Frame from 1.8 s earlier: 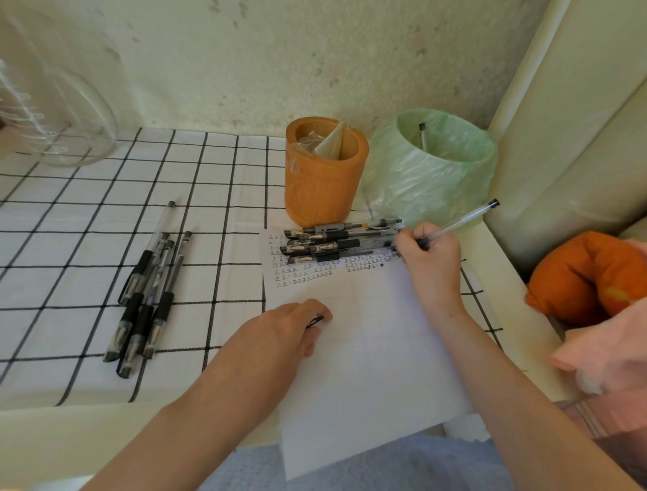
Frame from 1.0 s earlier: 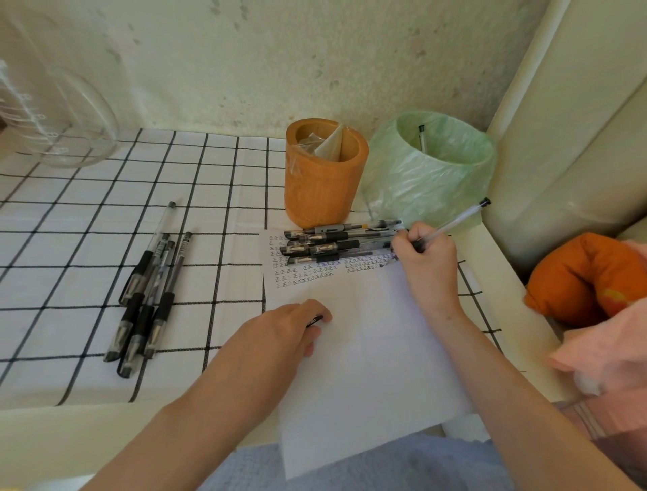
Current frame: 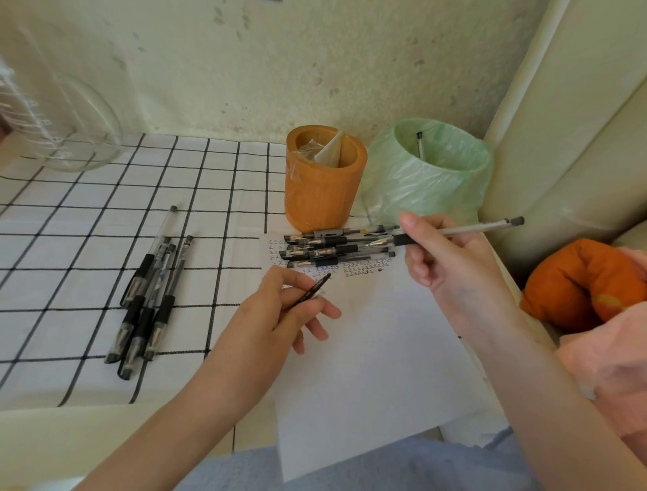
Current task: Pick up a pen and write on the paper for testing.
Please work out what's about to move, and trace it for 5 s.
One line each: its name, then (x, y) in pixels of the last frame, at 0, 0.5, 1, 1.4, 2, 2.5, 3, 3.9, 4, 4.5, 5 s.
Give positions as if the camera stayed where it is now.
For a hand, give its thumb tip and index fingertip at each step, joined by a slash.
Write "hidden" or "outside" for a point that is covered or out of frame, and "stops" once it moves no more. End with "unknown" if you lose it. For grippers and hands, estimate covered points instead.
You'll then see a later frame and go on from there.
clear gel pen with black grip: (447, 232) (430, 234) (407, 244) (374, 250) (362, 257) (360, 250) (484, 64) (420, 145) stops
clear gel pen with black grip: (169, 297) (169, 297) (169, 297) (169, 297) (169, 297) (169, 297) (169, 297) (169, 297) (169, 297) (197, 258) (320, 285)
clear pen cap with black clip: (311, 291) (308, 273) (315, 270) (316, 279) (315, 287) (315, 281) (426, 140) hidden hidden hidden hidden
left hand: (316, 296)/(319, 289) (308, 280)/(317, 270) (312, 286)/(320, 275) (318, 290)/(325, 278) (311, 294)/(316, 287) (310, 291)/(317, 286) (302, 277)/(317, 266) (204, 343)/(219, 303) (198, 344)/(208, 302) (176, 307)/(180, 281) (321, 299)/(324, 283)
right hand: (402, 218)/(414, 233) (408, 216)/(399, 238) (376, 228)/(386, 249) (358, 247)/(345, 261) (344, 261)/(331, 266) (342, 256)/(327, 262) (454, 74)/(438, 97) (341, 262)/(333, 275) (341, 259)/(333, 271) (363, 249)/(354, 261) (316, 257)/(301, 283)

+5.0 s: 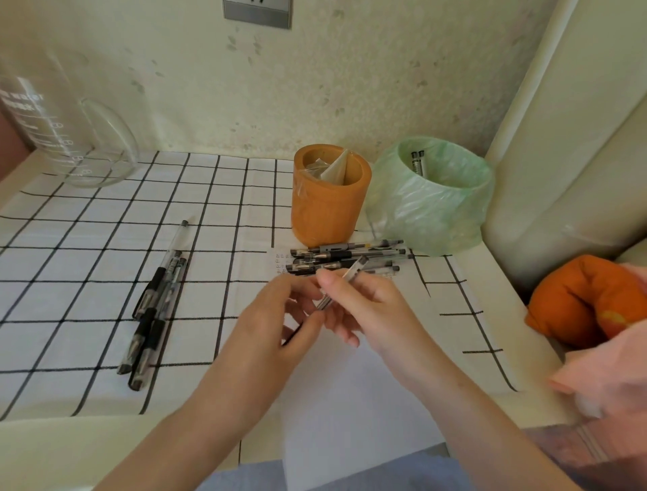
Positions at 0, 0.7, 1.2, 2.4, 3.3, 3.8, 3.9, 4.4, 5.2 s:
clear gel pen with black grip: (326, 301) (354, 283) (461, 242) (440, 258) (441, 257) (439, 257) (439, 257) (441, 257) (454, 255)
clear pen cap with black clip: hidden (299, 323) (310, 336) hidden hidden hidden hidden hidden (314, 343)
left hand: (326, 313)/(330, 297) (341, 307)/(352, 311) (339, 346)/(341, 324) (349, 369)/(351, 307) (348, 367)/(351, 305) (349, 368)/(351, 306) (348, 368)/(350, 306) (349, 367)/(352, 305) (340, 343)/(347, 294)
right hand: (322, 272)/(307, 297) (325, 285)/(341, 288) (424, 226)/(402, 238) (400, 257)/(414, 277) (401, 261)/(415, 276) (400, 262)/(410, 277) (399, 263)/(412, 277) (400, 264)/(416, 275) (406, 254)/(417, 271)

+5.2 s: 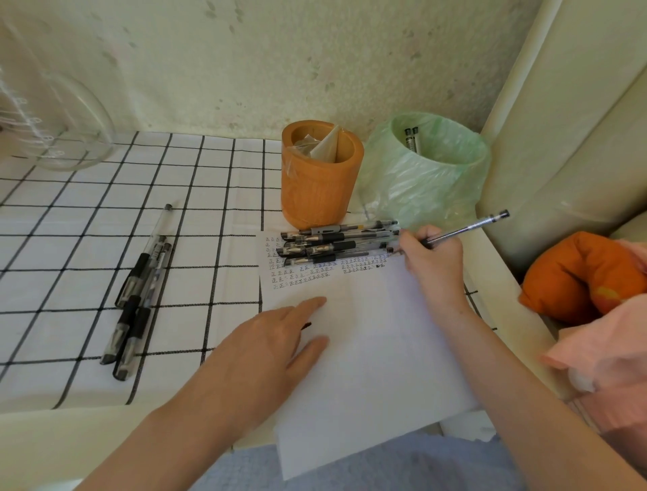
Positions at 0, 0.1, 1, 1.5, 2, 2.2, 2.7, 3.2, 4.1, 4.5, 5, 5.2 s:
clear gel pen with black grip: (450, 234) (462, 229) (355, 275) (352, 275) (350, 238) (350, 225) (328, 259) (369, 288) (354, 265) stops
gel pen with bluish barrel: (144, 311) (144, 311) (144, 311) (144, 311) (144, 311) (144, 311) (144, 311) (146, 293) (151, 262) (289, 334) (332, 274) (349, 268)
clear pen cap with black clip: (305, 326) (302, 305) (299, 310) (292, 305) (315, 258) (314, 241) (327, 271) (339, 299) (325, 272) hidden hidden hidden
clear pen cap with black clip: (124, 363) (124, 363) (124, 363) (124, 363) (124, 363) hidden hidden hidden hidden (261, 406) (275, 368) (280, 354)
left hand: (333, 326)/(340, 275) (309, 303)/(326, 259) (328, 321)/(329, 259) (317, 306)/(310, 317) (296, 292)/(286, 295) (235, 298)/(238, 299) (172, 335)/(188, 297) (150, 320)/(173, 282) (145, 317)/(160, 282) (314, 302)/(307, 278) (315, 287)/(327, 304) (323, 285)/(338, 307)
right hand: (400, 235)/(411, 252) (404, 214)/(418, 239) (325, 283)/(326, 287) (327, 278)/(308, 289) (342, 230)/(328, 252) (354, 214)/(333, 235) (348, 231)/(327, 239) (373, 266)/(364, 282) (378, 246)/(362, 255) (311, 264)/(293, 290) (325, 253)/(328, 271) (309, 272)/(321, 284)

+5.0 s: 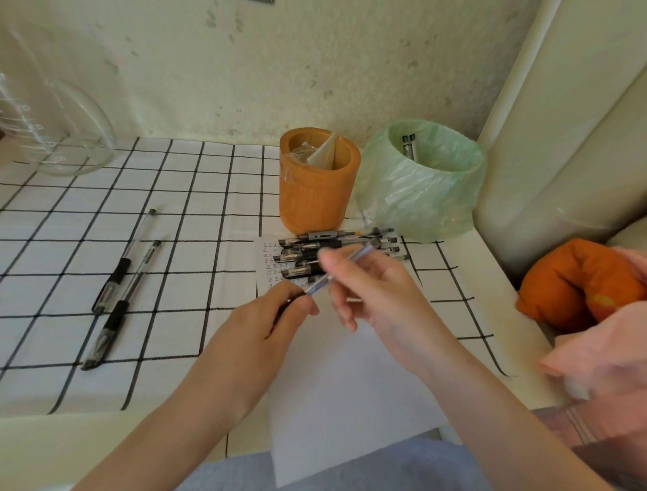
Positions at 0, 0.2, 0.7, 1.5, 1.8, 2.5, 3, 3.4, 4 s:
gel pen with bluish barrel: (321, 282) (339, 277) (455, 219) (444, 243) (443, 244) (438, 245) (443, 243) (440, 242) (455, 237)
clear pen cap with black clip: (268, 374) (273, 361) (285, 330) hidden hidden hidden hidden hidden (284, 303)
left hand: (310, 294)/(322, 310) (318, 291)/(333, 313) (328, 334)/(324, 294) (342, 383)/(336, 298) (341, 381)/(336, 296) (343, 380)/(338, 296) (342, 380)/(338, 296) (342, 379)/(338, 296) (292, 304)/(306, 254)
right hand: (320, 259)/(324, 278) (304, 278)/(316, 290) (434, 209)/(396, 210) (400, 245)/(410, 265) (399, 244)/(411, 263) (397, 248)/(415, 262) (398, 248)/(416, 263) (397, 249)/(417, 262) (395, 215)/(408, 240)

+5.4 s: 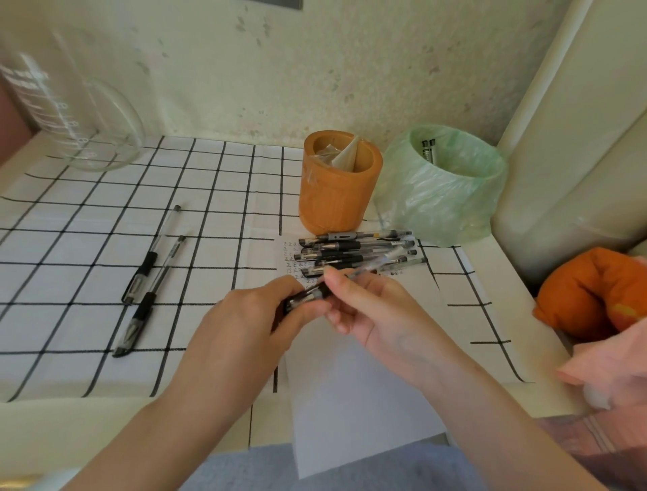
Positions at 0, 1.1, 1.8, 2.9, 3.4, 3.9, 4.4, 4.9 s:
gel pen with bluish barrel: (346, 277) (354, 259) hidden hidden hidden hidden hidden hidden
clear gel pen with black grip: (151, 296) (250, 281) (350, 278) (368, 278) (377, 272) (473, 237) (467, 245) (463, 246)
clear pen cap with black clip: (128, 339) hidden hidden hidden (330, 305) (324, 329) hidden hidden
left hand: (332, 311)/(312, 325) (248, 295)/(259, 282) (338, 298)/(344, 303) (348, 299)/(363, 296) (364, 293)/(375, 299) (355, 343)/(354, 294) (353, 357)/(351, 290) (353, 354)/(349, 289)
right hand: (324, 281)/(321, 299) (370, 243)/(354, 262) (342, 255)/(331, 276) (337, 268)/(355, 290) (347, 261)/(364, 283) (422, 223)/(422, 236) (416, 235)/(431, 271) (418, 243)/(431, 271)

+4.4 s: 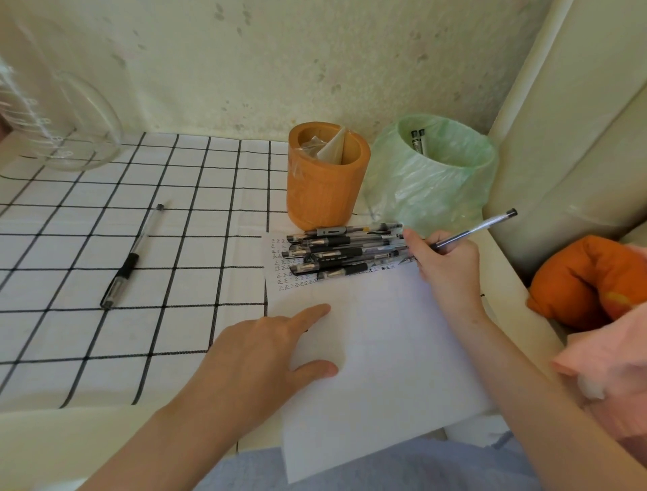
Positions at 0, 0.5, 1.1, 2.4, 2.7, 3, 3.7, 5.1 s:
clear gel pen with black grip: (458, 237) (454, 237) (453, 237) (453, 236) (476, 227) (411, 256) (363, 273) (358, 229)
clear pen cap with black clip: hidden hidden hidden hidden (291, 293) (307, 302) (299, 298) (301, 239)
left hand: (343, 355)/(340, 287) (343, 352)/(338, 286) (344, 352)/(339, 285) (344, 350)/(339, 284) (295, 295)/(317, 255) (320, 309)/(302, 219) (321, 301)/(316, 326) (177, 283)/(169, 252)
right hand: (407, 228)/(423, 265) (409, 236)/(423, 264) (409, 238)/(423, 266) (410, 244)/(425, 260) (427, 206)/(419, 238) (369, 242)/(385, 265) (348, 262)/(328, 282) (351, 234)/(339, 243)

